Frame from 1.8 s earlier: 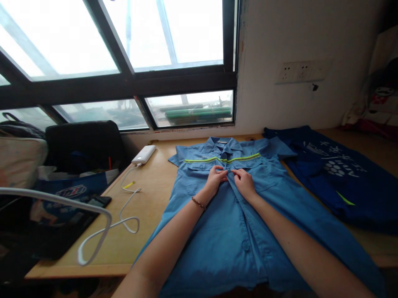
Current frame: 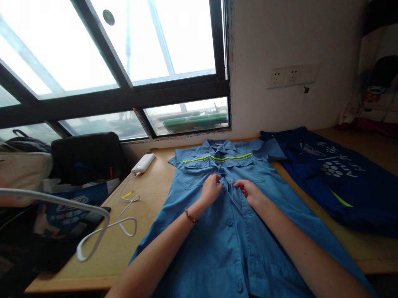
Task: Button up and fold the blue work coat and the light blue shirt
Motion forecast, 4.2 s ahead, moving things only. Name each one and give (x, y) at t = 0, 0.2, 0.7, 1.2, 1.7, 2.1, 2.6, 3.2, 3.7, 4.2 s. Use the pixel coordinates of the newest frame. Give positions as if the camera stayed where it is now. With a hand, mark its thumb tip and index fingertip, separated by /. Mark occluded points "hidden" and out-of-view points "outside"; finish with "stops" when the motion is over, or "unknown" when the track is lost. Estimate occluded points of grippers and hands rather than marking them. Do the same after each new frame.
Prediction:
light blue shirt with yellow stripe: (228, 199) (228, 201) (225, 191) (227, 192) (227, 194) (227, 195) (227, 195) (226, 195) (226, 194) (224, 188)
left hand: (222, 183)/(221, 179) (226, 195)/(226, 191) (225, 184)/(223, 181) (224, 182)/(222, 181) (224, 183)/(222, 183) (225, 184)/(223, 185) (225, 184)/(220, 181) (224, 185)/(218, 177) (225, 185)/(220, 178) (225, 179)/(222, 173)
right hand: (235, 186)/(234, 186) (234, 187)/(234, 188) (229, 180)/(226, 181) (229, 182)/(226, 183) (228, 181)/(224, 181) (227, 184)/(225, 183) (226, 187)/(227, 182) (227, 187)/(223, 177) (229, 186)/(228, 177) (232, 202)/(232, 195)

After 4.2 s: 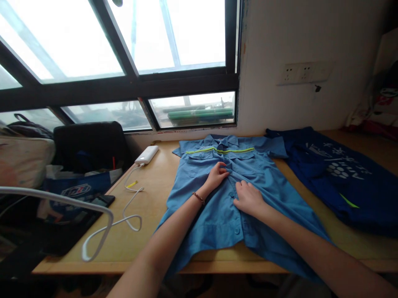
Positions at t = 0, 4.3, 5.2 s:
light blue shirt with yellow stripe: (230, 183) (229, 170) (227, 173)
left hand: (230, 174)/(228, 167) (230, 190)/(230, 183) (235, 185)/(230, 186)
right hand: (237, 197)/(238, 190) (233, 185)/(238, 182) (240, 181)/(241, 181)

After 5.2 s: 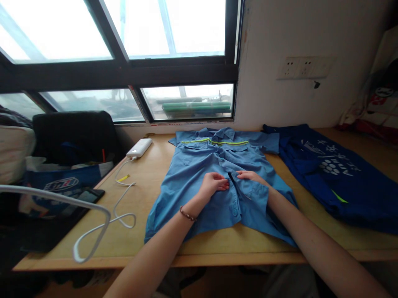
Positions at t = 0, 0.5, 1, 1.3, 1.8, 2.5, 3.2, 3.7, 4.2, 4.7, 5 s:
left hand: (230, 181)/(226, 181) (230, 179)/(226, 178) (230, 179)/(228, 178) (230, 179)/(229, 178) (230, 176)/(224, 177) (226, 176)/(221, 174) (228, 181)/(221, 173) (228, 181)/(221, 174) (229, 181)/(221, 174) (230, 180)/(223, 172) (228, 178)/(222, 171)

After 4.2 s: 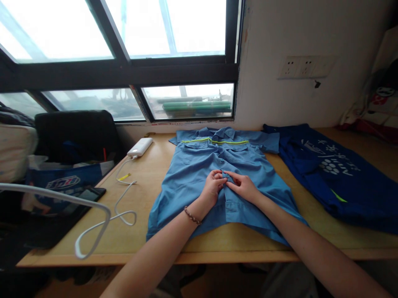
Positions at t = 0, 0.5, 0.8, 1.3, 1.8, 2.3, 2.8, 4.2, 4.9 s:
left hand: (229, 180)/(221, 173) (230, 179)/(223, 171) (228, 177)/(222, 170) (226, 170)/(224, 162) (225, 184)/(229, 166) (230, 184)/(227, 168) (238, 199)/(236, 193) (227, 178)/(225, 179) (227, 177)/(225, 178)
right hand: (227, 183)/(224, 173) (228, 182)/(227, 173) (222, 201)/(228, 194) (232, 194)/(229, 187) (228, 185)/(230, 186) (230, 178)/(233, 179) (239, 168)/(240, 170) (233, 173)/(232, 181) (230, 180)/(226, 179)

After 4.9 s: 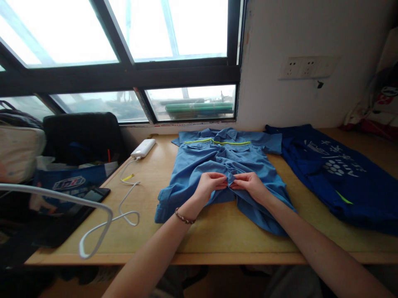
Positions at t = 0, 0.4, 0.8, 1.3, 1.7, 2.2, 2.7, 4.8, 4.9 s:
light blue shirt with yellow stripe: (226, 164) (226, 164) (226, 165) (226, 165) (225, 165) (225, 164) (226, 164) (231, 196) (231, 196)
left hand: (229, 178)/(227, 178) (233, 177)/(228, 181) (229, 183)/(223, 178) (228, 181)/(220, 175) (226, 183)/(220, 175) (229, 182)/(223, 173) (229, 191)/(229, 178) (157, 293)/(167, 269) (192, 216)/(196, 209)
right hand: (233, 181)/(229, 179) (229, 184)/(228, 182) (229, 187)/(230, 183) (229, 183)/(227, 177) (227, 184)/(226, 176) (230, 182)/(226, 172) (242, 191)/(229, 177) (326, 233)/(312, 210) (281, 187)/(273, 175)

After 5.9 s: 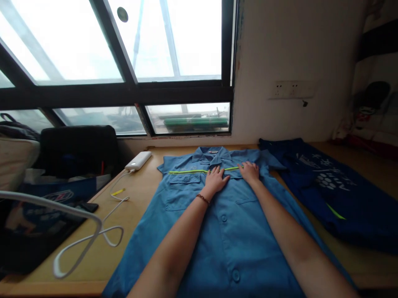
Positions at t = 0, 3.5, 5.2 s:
left hand: (230, 176)/(226, 168) (173, 178)/(175, 168) (175, 151)/(173, 151)

